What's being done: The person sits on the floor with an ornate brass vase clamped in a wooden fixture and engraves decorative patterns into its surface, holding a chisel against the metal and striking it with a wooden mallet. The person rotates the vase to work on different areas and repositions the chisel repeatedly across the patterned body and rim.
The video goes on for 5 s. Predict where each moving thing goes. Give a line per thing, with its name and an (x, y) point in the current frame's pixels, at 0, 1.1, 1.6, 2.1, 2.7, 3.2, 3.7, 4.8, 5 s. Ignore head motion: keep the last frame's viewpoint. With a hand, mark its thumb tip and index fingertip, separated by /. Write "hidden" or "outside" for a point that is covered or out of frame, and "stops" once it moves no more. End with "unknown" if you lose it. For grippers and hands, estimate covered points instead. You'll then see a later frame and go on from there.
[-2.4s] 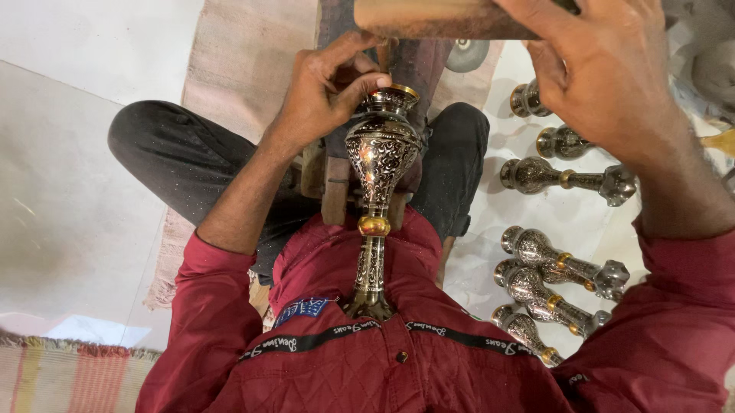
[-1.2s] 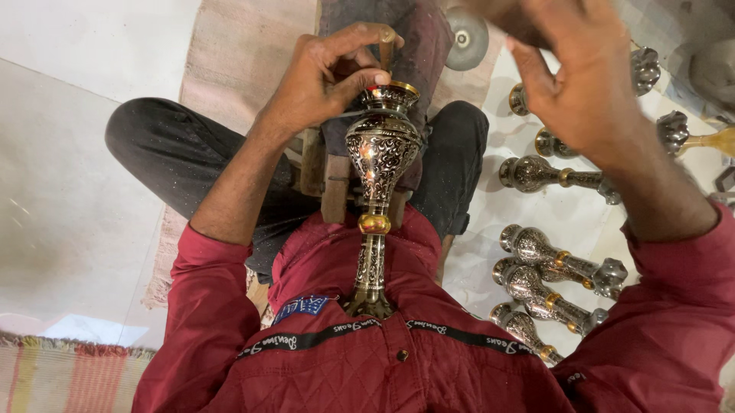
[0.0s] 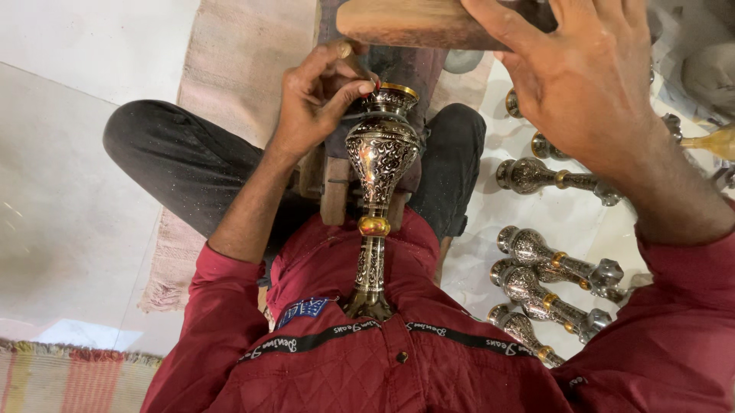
wooden-handled chisel: (357, 65) (361, 66) (361, 63) (361, 66) (359, 68) (314, 61) (289, 116) (319, 95) (369, 66)
flat wooden mallet: (448, 23) (406, 17) (402, 8) (494, 9) (414, 9) (479, 49) hidden hidden hidden
left hand: (378, 78)/(371, 30) (378, 75)/(373, 25) (378, 77)/(372, 23) (377, 80)/(374, 23) (376, 81)/(381, 40) (331, 54)/(309, 14) (299, 120)/(274, 90) (334, 108)/(320, 69) (376, 88)/(375, 32)
right hand: (521, 64)/(498, 16) (526, 17)/outside (504, 28)/(477, 9) (507, 28)/(490, 5) (523, 29)/(489, 2) (487, 91)/(500, 35) (449, 135)/(457, 117) (379, 214)/(374, 226) (385, 192)/(351, 215)

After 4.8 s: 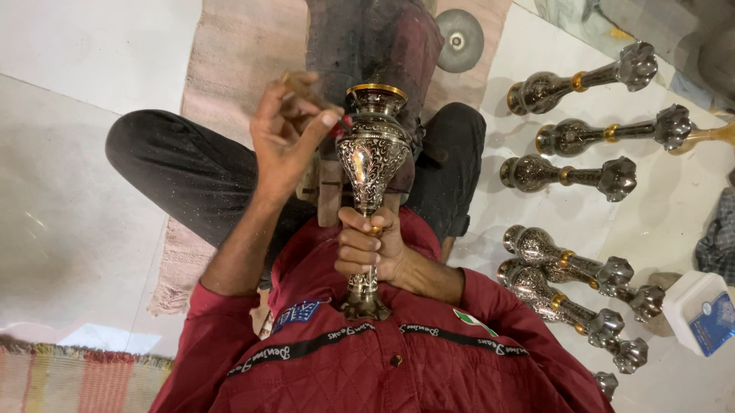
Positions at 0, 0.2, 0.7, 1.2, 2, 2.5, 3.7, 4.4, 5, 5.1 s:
wooden-handled chisel: (315, 99) (361, 68) (437, 93) (441, 106) (438, 100) (429, 93) (418, 76) (418, 69) stops
flat wooden mallet: hidden hidden hidden (472, 150) (492, 149) (507, 130) (459, 115) (509, 66) (510, 68) (555, 64)
left hand: (330, 111)/(315, 74) (370, 90)/(365, 34) (413, 95)/(454, 80) (421, 112)/(461, 99) (421, 106)/(458, 86) (409, 107)/(453, 77) (403, 98)/(429, 53) (407, 87)/(427, 46) (405, 85)/(415, 58) (403, 88)/(427, 48)
right hand: (378, 216)/(373, 228) (386, 194)/(353, 217) (410, 164)/(418, 126) (467, 168)/(457, 147) (473, 168)/(501, 136) (484, 170)/(515, 136) (477, 158)/(481, 113) (533, 107)/(552, 55) (542, 103)/(546, 53) (539, 108)/(570, 47)

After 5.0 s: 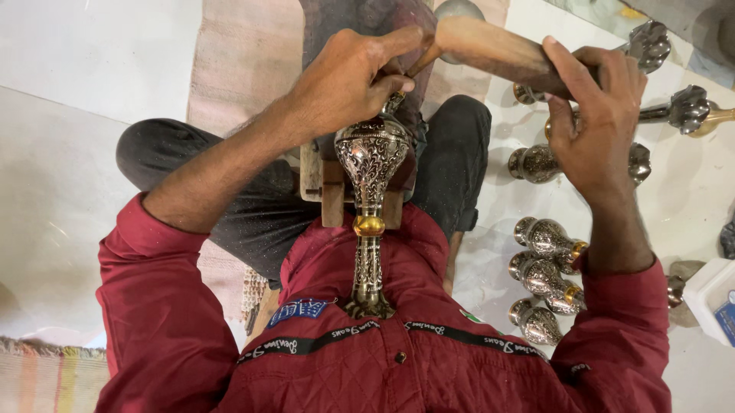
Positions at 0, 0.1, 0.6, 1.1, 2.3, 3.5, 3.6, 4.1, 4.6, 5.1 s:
wooden-handled chisel: (419, 64) (421, 64) (421, 64) (411, 62) (412, 61) (411, 53) (421, 64) (433, 75) (435, 73) (432, 68)
flat wooden mallet: (513, 57) (560, 51) (522, 61) (482, 98) (510, 50) (463, 107) (463, 109) (466, 120) (525, 75) (537, 68)
left hand: (407, 80)/(415, 53) (405, 84)/(427, 42) (412, 85)/(432, 42) (397, 79)/(428, 29) (401, 82)/(421, 32) (411, 79)/(421, 39) (417, 89)/(420, 50) (421, 95)/(444, 54) (425, 96)/(447, 58) (423, 86)/(443, 55)
right hand: (548, 92)/(550, 40) (545, 97)/(575, 33) (552, 98)/(555, 59) (528, 122)/(506, 85) (559, 90)/(547, 40) (494, 145)/(486, 103) (481, 149)/(483, 102) (485, 149)/(475, 107) (512, 123)/(526, 74) (525, 114)/(542, 63)

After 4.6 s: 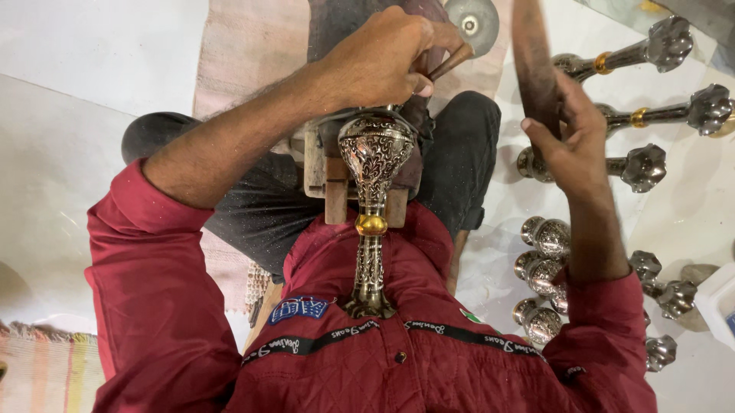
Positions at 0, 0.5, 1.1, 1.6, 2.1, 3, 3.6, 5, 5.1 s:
wooden-handled chisel: (443, 68) (440, 62) (440, 59) (440, 60) (436, 57) (433, 50) (428, 51) (414, 50) (413, 47)
flat wooden mallet: (536, 71) (550, 64) (527, 73) (522, 63) (539, 57) (530, 54) (576, 42) (585, 25) (529, 21)
left hand: (432, 92)/(456, 53) (431, 81)/(451, 50) (428, 79)/(442, 53) (430, 80)/(445, 52) (425, 75)/(444, 42) (424, 74)/(438, 38) (423, 74)/(440, 27) (409, 75)/(420, 35) (406, 74)/(420, 26)
right hand: (522, 121)/(538, 70) (536, 111)/(555, 59) (551, 115)/(552, 66) (546, 106)/(548, 55) (550, 104)/(558, 48) (562, 86)/(558, 38) (561, 84)/(583, 19) (577, 54)/(582, 12) (591, 55)/(576, 1)

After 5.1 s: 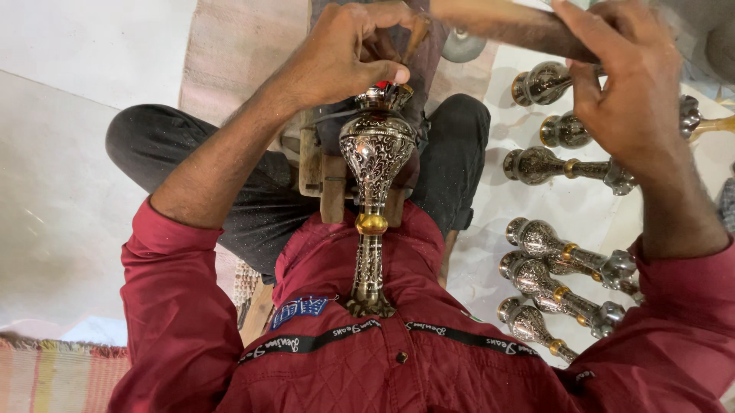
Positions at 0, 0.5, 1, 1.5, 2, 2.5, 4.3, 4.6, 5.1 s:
wooden-handled chisel: (410, 48) (406, 44) (400, 44) (393, 45) (386, 44) (381, 46) (346, 43) (299, 92) (279, 145)
flat wooden mallet: (523, 28) (546, 15) (570, 20) (582, 15) (583, 9) hidden (449, 7) (485, 121) (392, 192)
left hand: (402, 75)/(417, 27) (396, 71)/(411, 30) (401, 70)/(414, 21) (400, 69)/(408, 23) (397, 68)/(405, 22) (394, 68)/(403, 21) (369, 50)/(363, 13) (312, 97)/(295, 76) (290, 150)/(266, 125)
right hand: (579, 63)/(567, 11) (582, 53)/(577, 3) (568, 47)/(573, 1) (563, 36)/(579, 4) (567, 38)/(579, 17) (572, 15)/(591, 9) (553, 30)/outside (449, 168)/(452, 161) (384, 242)/(358, 196)

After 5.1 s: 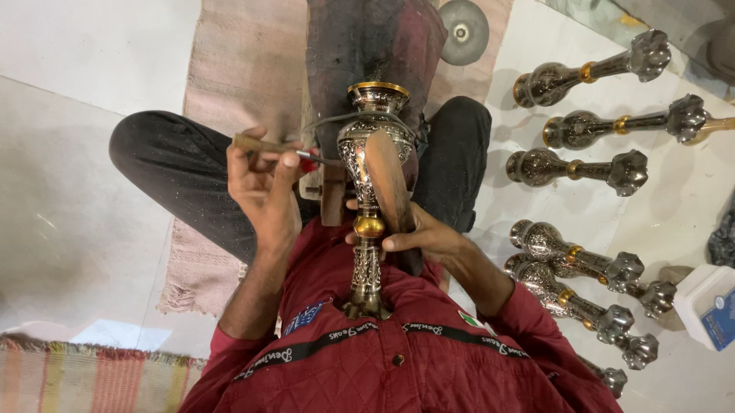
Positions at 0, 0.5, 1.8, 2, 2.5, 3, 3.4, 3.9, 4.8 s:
wooden-handled chisel: (279, 149) (358, 267) (321, 253) (295, 161) (437, 70) (438, 72) (436, 69) (433, 64) (430, 62)
flat wooden mallet: (393, 195) (398, 182) (407, 185) (404, 184) (483, 135) (526, 91) (526, 80) (539, 73) (519, 71)
left hand: (291, 153)/(266, 130) (375, 262)/(357, 250) (339, 238)/(305, 235) (313, 166)/(289, 144) (424, 96)/(450, 47) (425, 91)/(451, 56) (424, 91)/(442, 56) (418, 85)/(440, 53) (417, 85)/(444, 37)
right hand: (385, 245)/(359, 199) (375, 239)/(363, 201) (369, 242)/(370, 208) (375, 235)/(376, 218) (475, 181)/(488, 143) (511, 142)/(529, 95) (514, 119)/(531, 71) (531, 112)/(552, 64) (555, 108)/(548, 62)

